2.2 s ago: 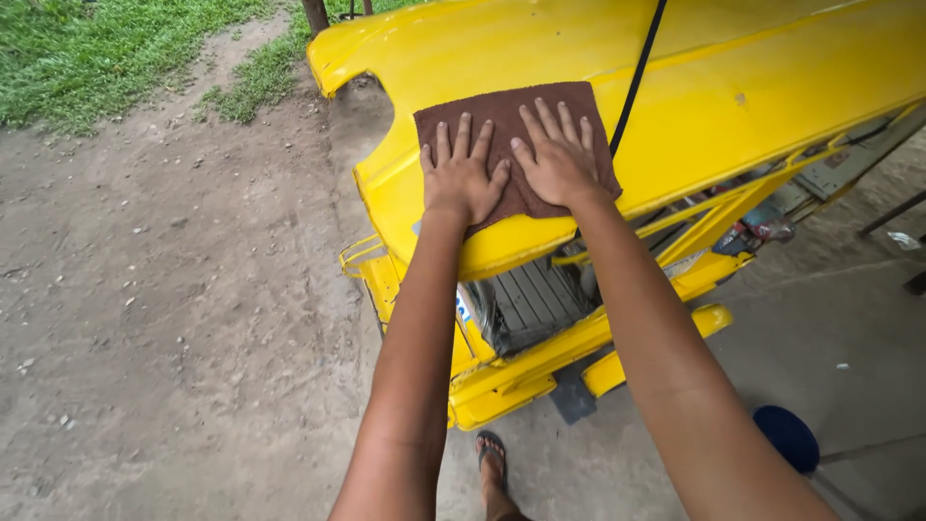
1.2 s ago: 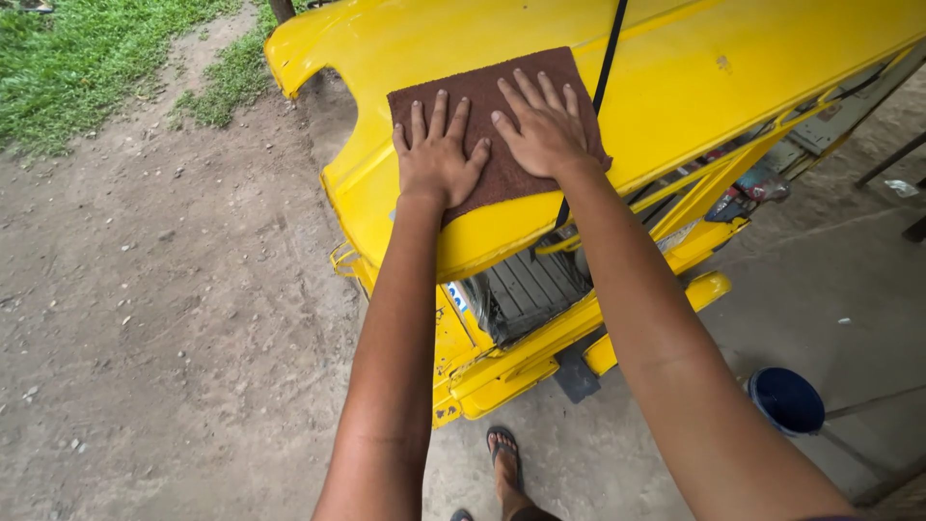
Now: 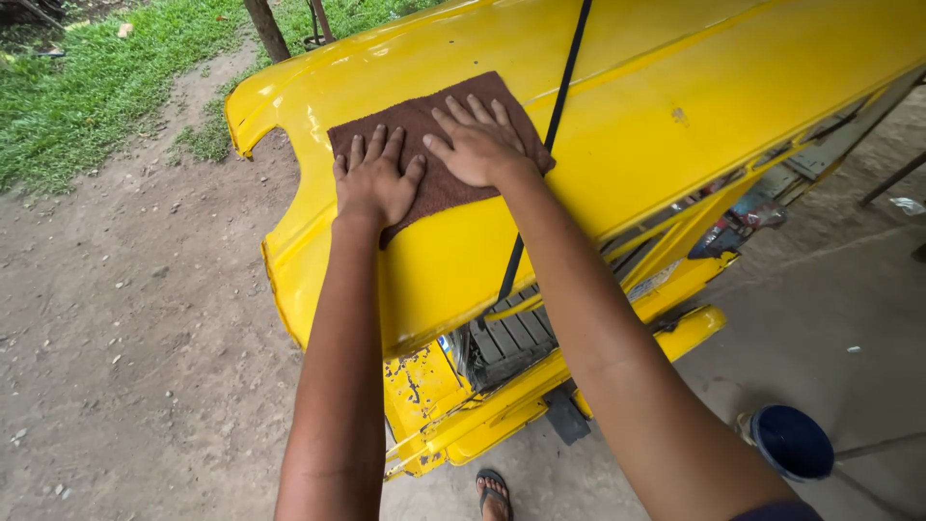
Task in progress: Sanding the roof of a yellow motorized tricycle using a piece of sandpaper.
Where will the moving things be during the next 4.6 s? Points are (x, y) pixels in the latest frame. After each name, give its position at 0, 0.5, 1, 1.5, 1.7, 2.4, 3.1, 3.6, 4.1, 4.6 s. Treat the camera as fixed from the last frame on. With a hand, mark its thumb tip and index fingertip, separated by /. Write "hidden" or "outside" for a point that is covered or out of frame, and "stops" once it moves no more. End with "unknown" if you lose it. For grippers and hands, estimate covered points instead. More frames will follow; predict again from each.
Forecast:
brown rectangular cloth-like sanding sheet: (434, 153) (441, 186) (452, 205) (450, 177) (444, 157) (421, 141) (442, 183) (449, 193) (443, 177) (427, 147)
left hand: (421, 163)/(396, 127) (433, 198)/(405, 153) (443, 223)/(417, 174) (432, 186)/(412, 144) (423, 161)/(403, 124) (403, 148)/(382, 118) (425, 195)/(400, 153) (434, 211)/(409, 168) (426, 188)/(408, 147) (409, 149)/(393, 119)
right hand: (427, 139)/(436, 108) (439, 180)/(448, 135) (451, 201)/(458, 154) (446, 166)/(455, 124) (436, 139)/(446, 102) (414, 123)/(421, 97) (437, 175)/(444, 132) (446, 188)/(452, 145) (437, 167)/(445, 125) (422, 127)/(432, 97)

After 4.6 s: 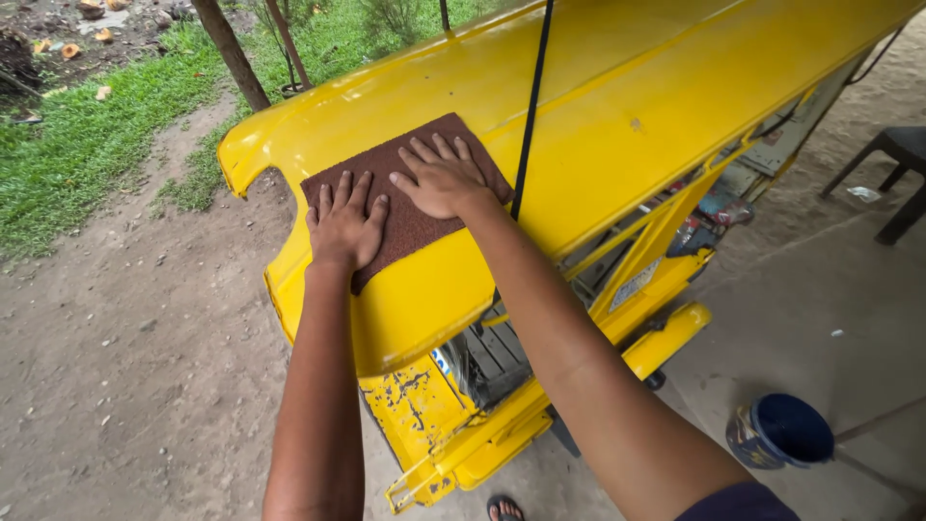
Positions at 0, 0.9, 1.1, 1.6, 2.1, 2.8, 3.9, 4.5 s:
brown rectangular cloth-like sanding sheet: (404, 195) (401, 188) (403, 206) (417, 246) (420, 230) (389, 203) (397, 256) (410, 265)
left hand: (384, 200)/(366, 170) (374, 201)/(367, 174) (381, 219)/(368, 186) (398, 269)/(381, 230) (415, 232)/(387, 200) (379, 202)/(356, 178) (389, 267)/(360, 231) (408, 279)/(377, 239)
right hand: (396, 176)/(405, 145) (388, 180)/(390, 152) (394, 199)/(393, 165) (410, 249)/(409, 205) (420, 230)/(411, 189) (378, 193)/(382, 169) (393, 257)/(390, 215) (411, 266)/(408, 223)

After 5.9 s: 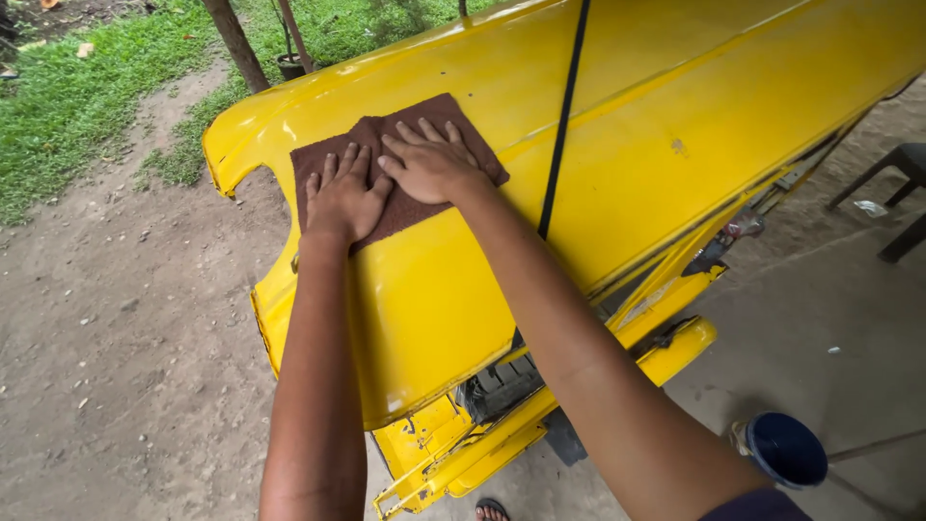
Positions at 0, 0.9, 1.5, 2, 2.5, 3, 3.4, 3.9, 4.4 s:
brown rectangular cloth-like sanding sheet: (395, 169) (415, 237) (415, 243) (411, 203) (417, 173) (415, 193) (398, 234) (396, 254) (420, 193)
left hand: (388, 180)/(365, 145) (413, 255)/(378, 209) (414, 259)/(380, 212) (400, 204)/(369, 168) (408, 178)/(380, 150) (406, 201)/(375, 167) (395, 249)/(362, 199) (377, 227)/(357, 191) (394, 172)/(384, 146)
right hand: (384, 164)/(388, 136) (414, 240)/(413, 194) (417, 245)/(413, 197) (401, 188)/(401, 153) (407, 163)/(403, 134) (404, 185)/(406, 150) (395, 231)/(397, 182) (381, 221)/(368, 176) (403, 166)/(392, 135)

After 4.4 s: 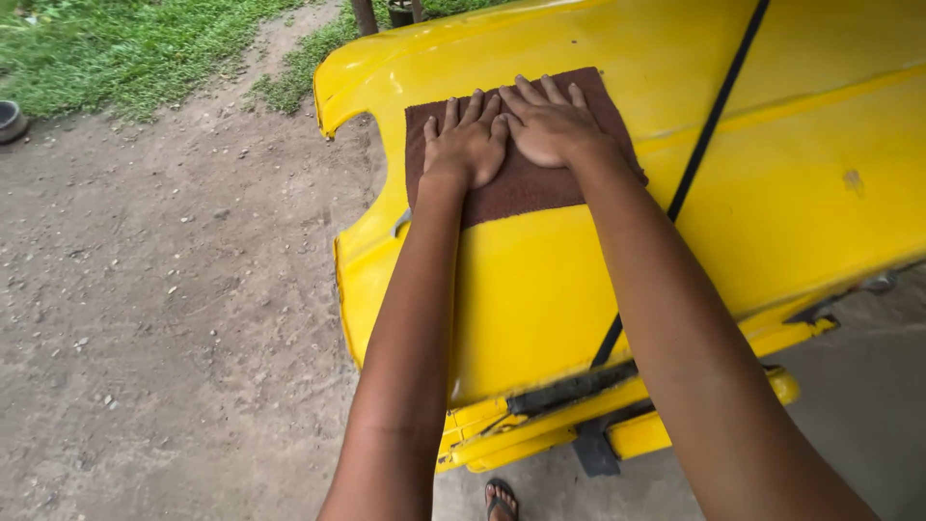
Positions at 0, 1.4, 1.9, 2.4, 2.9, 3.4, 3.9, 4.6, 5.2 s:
brown rectangular cloth-like sanding sheet: (518, 151) (485, 215) (461, 213) (507, 166) (520, 139) (520, 156) (489, 193) (464, 199) (501, 135)
left hand: (500, 123)/(494, 96) (476, 200)/(466, 151) (453, 198)/(442, 146) (496, 141)/(483, 108) (507, 124)/(492, 92) (507, 140)/(490, 107) (478, 180)/(464, 133) (455, 190)/(444, 138) (487, 114)/(471, 80)
right hand: (510, 119)/(505, 87) (477, 186)/(481, 141) (455, 179)/(454, 131) (495, 126)/(492, 100) (505, 108)/(499, 83) (502, 122)/(501, 94) (477, 159)/(481, 117) (455, 170)/(460, 120) (482, 97)/(484, 69)

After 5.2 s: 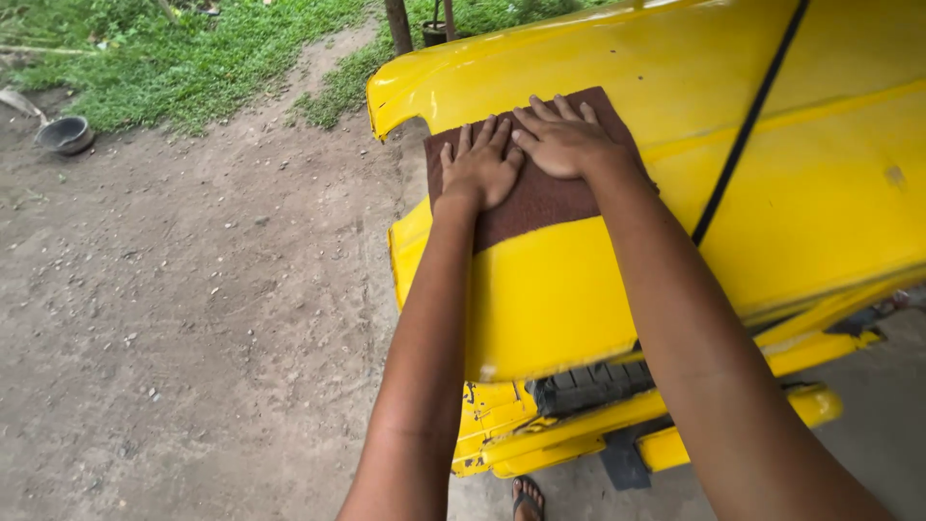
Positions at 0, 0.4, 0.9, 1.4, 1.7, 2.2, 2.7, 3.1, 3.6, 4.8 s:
brown rectangular cloth-like sanding sheet: (532, 168) (546, 143) (550, 137) (576, 147) (584, 160) (597, 153) (588, 106) (584, 85) (589, 88) (614, 129)
left hand: (520, 150)/(505, 116) (534, 129)/(515, 101) (537, 126)/(521, 97) (564, 128)/(552, 100) (580, 146)/(569, 106) (593, 140)/(582, 97) (586, 77)/(567, 54) (579, 69)/(563, 46) (587, 72)/(567, 49) (614, 115)/(599, 71)
right hand: (515, 133)/(518, 106) (526, 116)/(524, 92) (536, 112)/(532, 88) (565, 114)/(565, 89) (583, 129)/(587, 93) (596, 120)/(599, 83) (583, 70)/(581, 47) (576, 58)/(572, 38) (584, 62)/(578, 41) (614, 102)/(620, 61)

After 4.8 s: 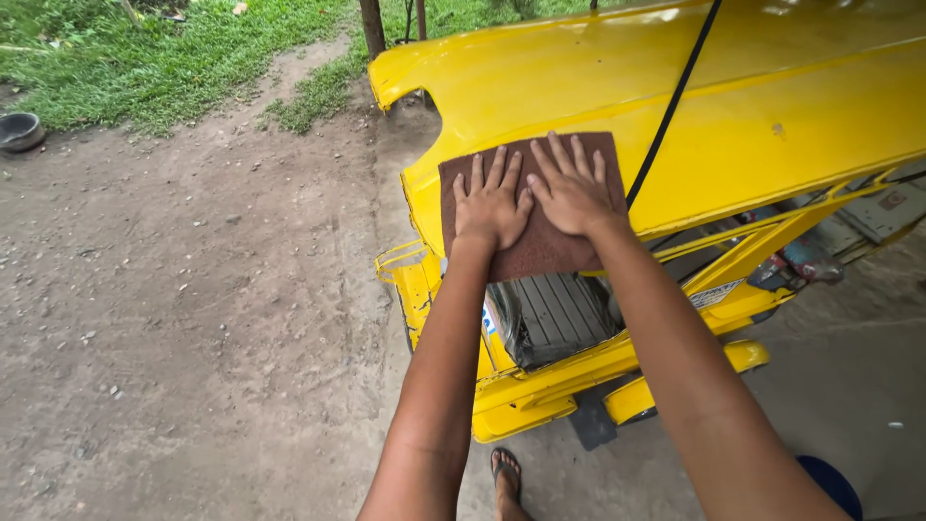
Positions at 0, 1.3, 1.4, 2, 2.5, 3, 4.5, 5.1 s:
brown rectangular cloth-like sanding sheet: (534, 205) (517, 155) (518, 156) (527, 167) (535, 186) (528, 218) (527, 140) (540, 145)
left hand: (531, 196)/(517, 155) (509, 148)/(491, 124) (510, 147)/(490, 125) (520, 157)/(500, 133) (524, 179)/(506, 148) (525, 215)/(515, 168) (522, 131)/(499, 107) (535, 134)/(510, 110)
right hand: (532, 182)/(536, 144) (505, 137)/(497, 112) (506, 138)/(498, 113) (516, 147)/(511, 120) (521, 161)/(522, 134) (526, 195)/(533, 156) (516, 118)/(512, 91) (530, 121)/(527, 92)

